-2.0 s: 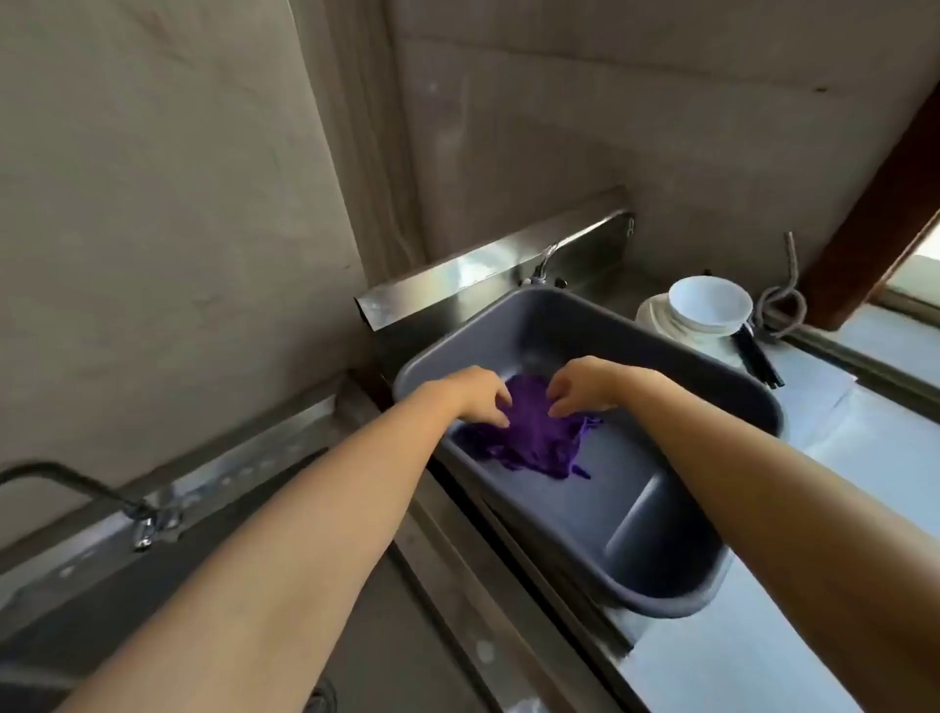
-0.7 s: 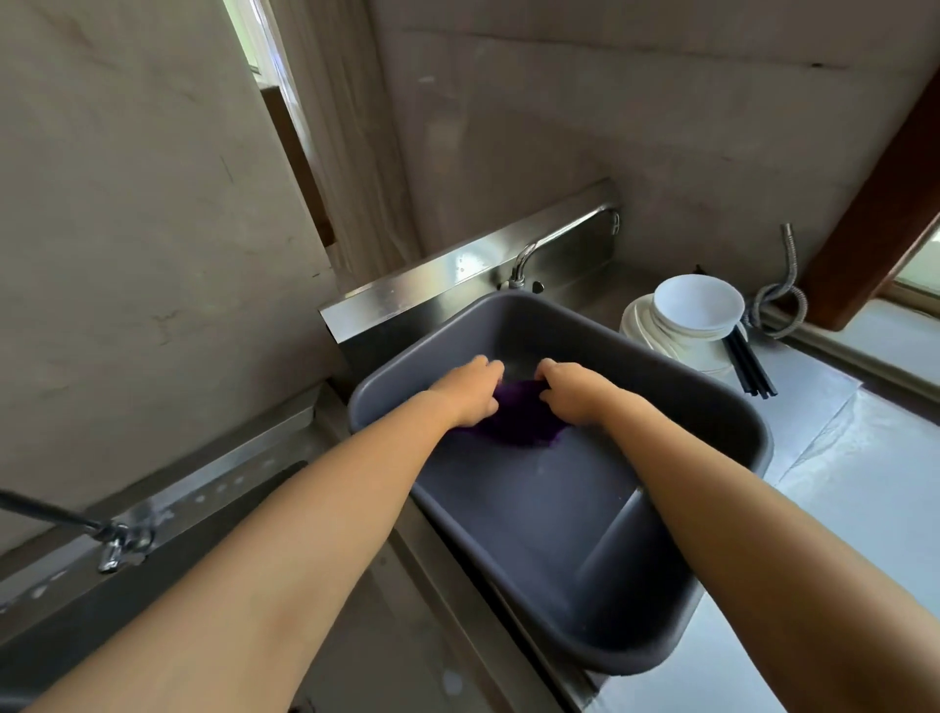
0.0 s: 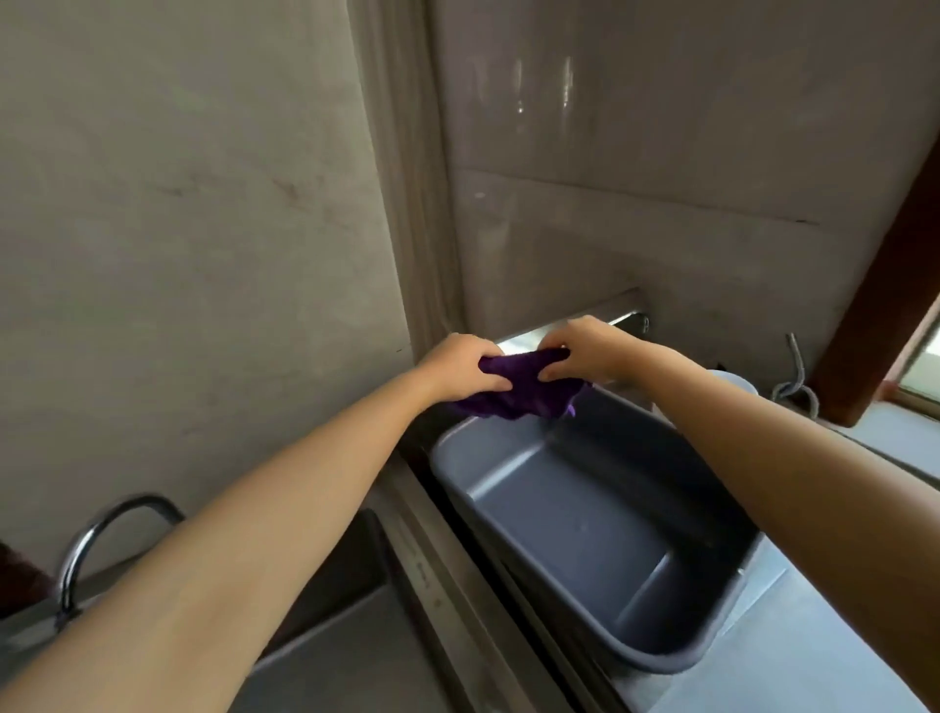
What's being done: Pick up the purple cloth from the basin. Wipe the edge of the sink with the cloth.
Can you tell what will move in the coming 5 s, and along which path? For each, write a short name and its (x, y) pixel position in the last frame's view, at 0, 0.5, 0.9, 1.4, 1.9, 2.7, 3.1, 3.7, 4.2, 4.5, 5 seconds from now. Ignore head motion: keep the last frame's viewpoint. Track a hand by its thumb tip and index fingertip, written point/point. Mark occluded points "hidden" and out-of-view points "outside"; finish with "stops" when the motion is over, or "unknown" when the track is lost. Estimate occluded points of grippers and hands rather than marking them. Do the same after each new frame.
purple cloth: (521, 385) (282, 433) outside outside outside (10, 695) (40, 684) (63, 646) (13, 711) (27, 672) (131, 614)
left hand: (512, 385)/(503, 378) (263, 438)/(245, 436) outside outside outside outside outside stops
right hand: (539, 377)/(538, 369) (293, 415)/(295, 403) outside outside outside/(5, 693) outside/(7, 651) (42, 692)/(33, 652) (56, 650)/(77, 603) outside (18, 680)/(11, 645) (128, 616)/(139, 584)

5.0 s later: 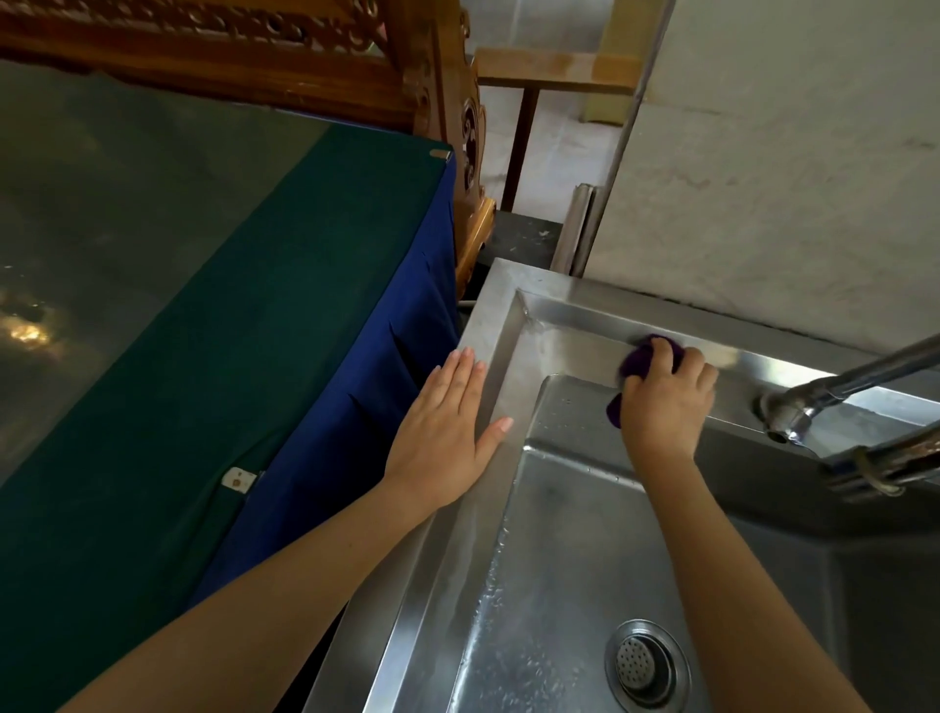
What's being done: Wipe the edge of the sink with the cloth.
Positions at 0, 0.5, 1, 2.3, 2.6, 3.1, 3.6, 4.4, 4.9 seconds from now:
purple cloth: (646, 375) (532, 338) (540, 282) (460, 383) (467, 374) (455, 435) (412, 563) outside outside
left hand: (505, 415)/(476, 354) (506, 413)/(477, 354) (506, 411)/(477, 354) (464, 541)/(443, 462) (435, 589)/(413, 519) (420, 660)/(387, 567) outside/(347, 691) outside outside
right hand: (645, 377)/(668, 344) (512, 352)/(521, 309) (528, 278)/(535, 245) (430, 368)/(477, 351) (444, 371)/(495, 339) (430, 452)/(483, 407) (388, 588)/(446, 523) outside outside

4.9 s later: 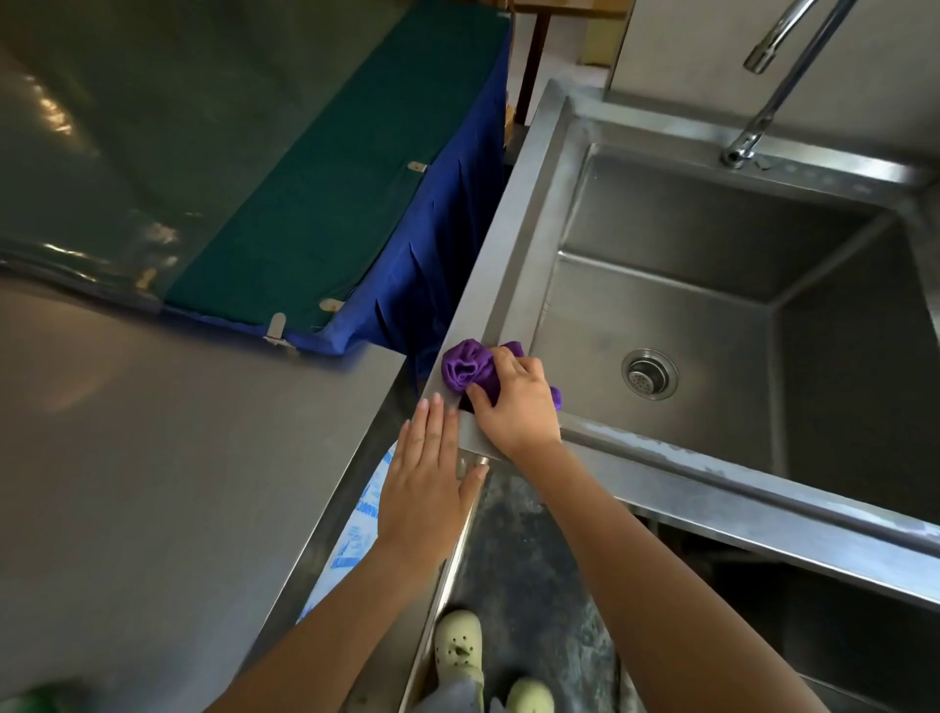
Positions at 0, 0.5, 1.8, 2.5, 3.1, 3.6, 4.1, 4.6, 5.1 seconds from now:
purple cloth: (488, 370) (526, 420) (456, 360) (554, 421) (552, 457) (566, 455) (697, 499) (794, 532) (728, 511)
left hand: (484, 458)/(449, 400) (482, 468)/(445, 406) (478, 467)/(449, 406) (487, 477)/(451, 414) (512, 467)/(495, 417) (523, 460)/(509, 414) (627, 489)/(595, 441) (679, 505)/(648, 444) (673, 495)/(640, 455)
right hand: (472, 381)/(490, 349) (511, 432)/(523, 421) (449, 354)/(441, 339) (553, 422)/(557, 418) (548, 437)/(548, 408) (542, 437)/(547, 422) (684, 472)/(679, 464) (783, 498)/(780, 494) (710, 481)/(708, 478)

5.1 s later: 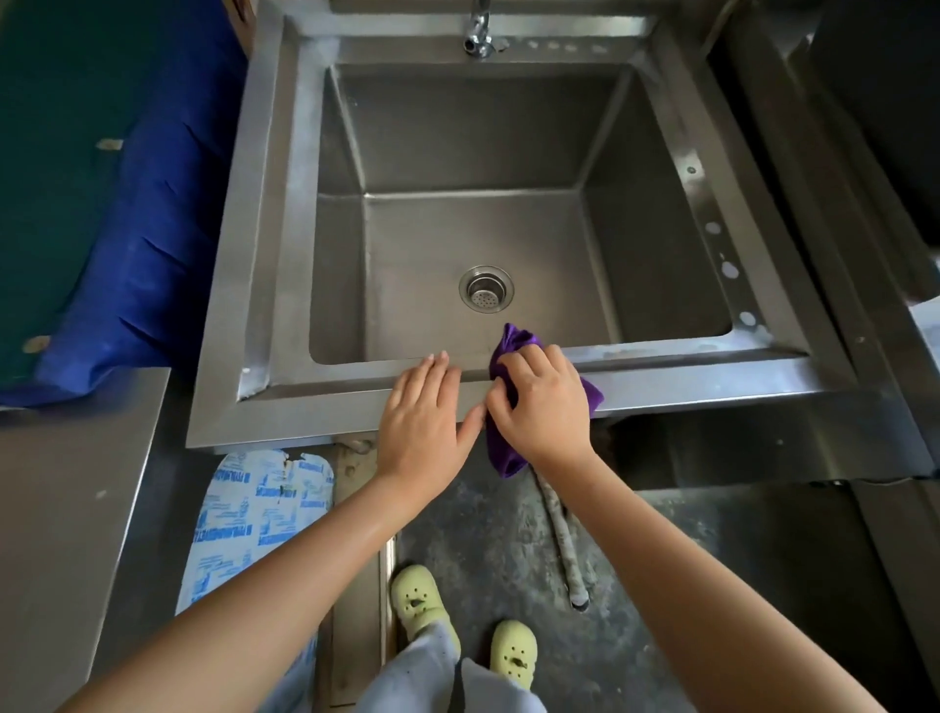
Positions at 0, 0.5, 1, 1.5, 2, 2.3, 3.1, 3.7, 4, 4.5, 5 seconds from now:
purple cloth: (524, 397) (625, 388) (724, 379) (774, 370) (755, 320) (748, 297) (747, 250) (717, 181) (702, 150) (685, 100) (672, 74)
left hand: (474, 402)/(448, 376) (552, 391)/(527, 354) (642, 385)/(617, 340) (716, 383)/(701, 333) (716, 378)/(686, 352) (722, 379)/(698, 341) (747, 280)/(760, 249) (714, 207)/(721, 175) (698, 173)/(702, 144) (682, 119)/(687, 92) (671, 95)/(674, 68)
right hand: (499, 376)/(504, 373) (608, 367)/(605, 363) (713, 354)/(703, 351) (770, 345)/(756, 345) (744, 305)/(741, 272) (734, 278)/(736, 250) (787, 294)/(805, 251) (738, 225)/(775, 189) (723, 199)/(756, 162) (702, 150)/(733, 119) (690, 114)/(720, 82)

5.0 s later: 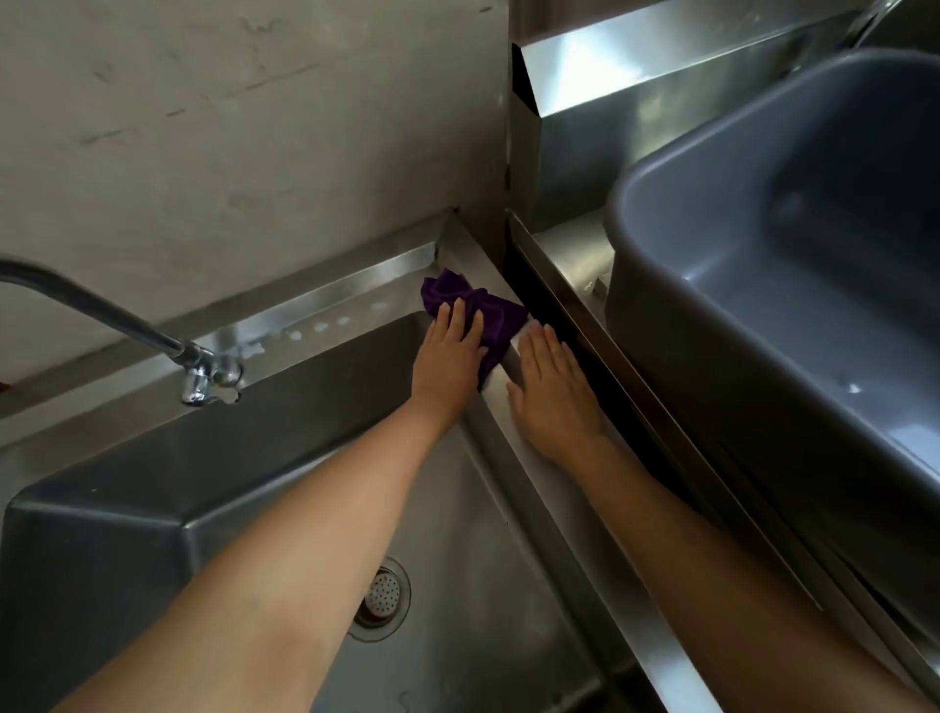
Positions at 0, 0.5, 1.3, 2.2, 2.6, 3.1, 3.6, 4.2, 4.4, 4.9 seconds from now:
purple cloth: (473, 316) (464, 300) (433, 265) (430, 255) (372, 291) (378, 293) (274, 309) (229, 341) (265, 335) (344, 255)
left hand: (482, 342)/(474, 304) (474, 325)/(465, 289) (443, 292)/(444, 273) (320, 330)/(316, 308) (341, 384)/(295, 345) (333, 378)/(293, 339) (129, 286)/(110, 277) (101, 267)/(130, 311) (102, 268)/(131, 311) (119, 267)/(136, 308)
right hand: (511, 378)/(529, 325) (502, 372)/(522, 321) (460, 303)/(460, 270) (426, 271)/(426, 231) (376, 299)/(370, 276) (381, 296)/(379, 280) (277, 305)/(267, 294) (220, 352)/(195, 350) (270, 341)/(254, 331) (339, 261)/(345, 216)

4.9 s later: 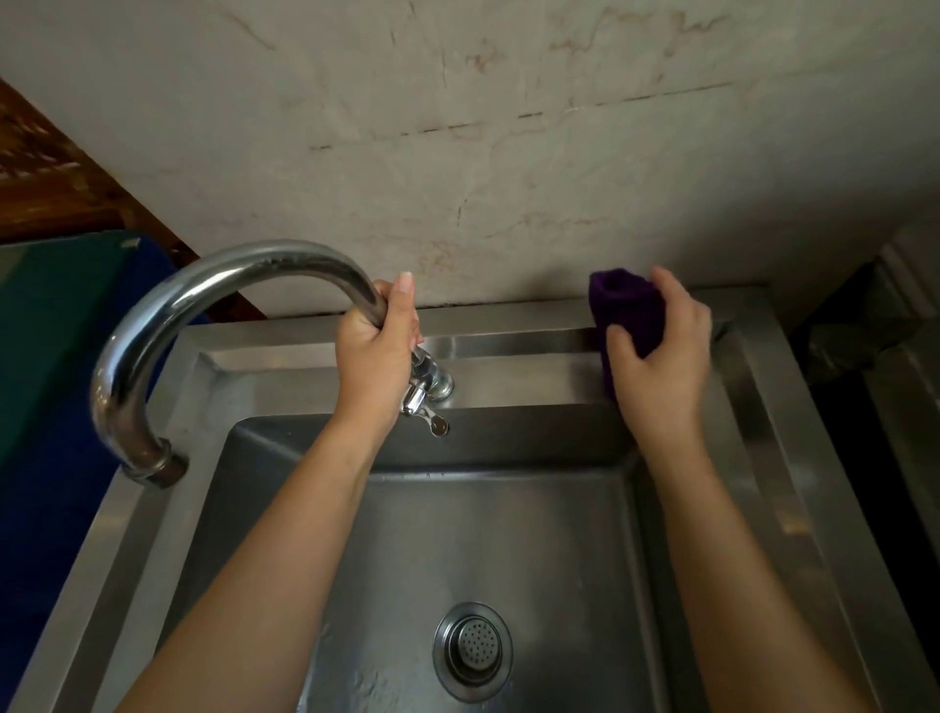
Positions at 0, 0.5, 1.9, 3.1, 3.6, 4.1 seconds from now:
purple cloth: (627, 320) (522, 363) (544, 377) (401, 511) (356, 395) (306, 480)
left hand: (405, 274)/(406, 325) (411, 269)/(414, 322) (420, 274)/(420, 324) (299, 451)/(268, 401) (292, 444)/(261, 395) (242, 486)/(249, 444)
right hand: (619, 326)/(650, 275) (479, 376)/(496, 339) (507, 388)/(500, 351) (371, 510)/(383, 451) (323, 387)/(350, 346) (298, 460)/(292, 431)

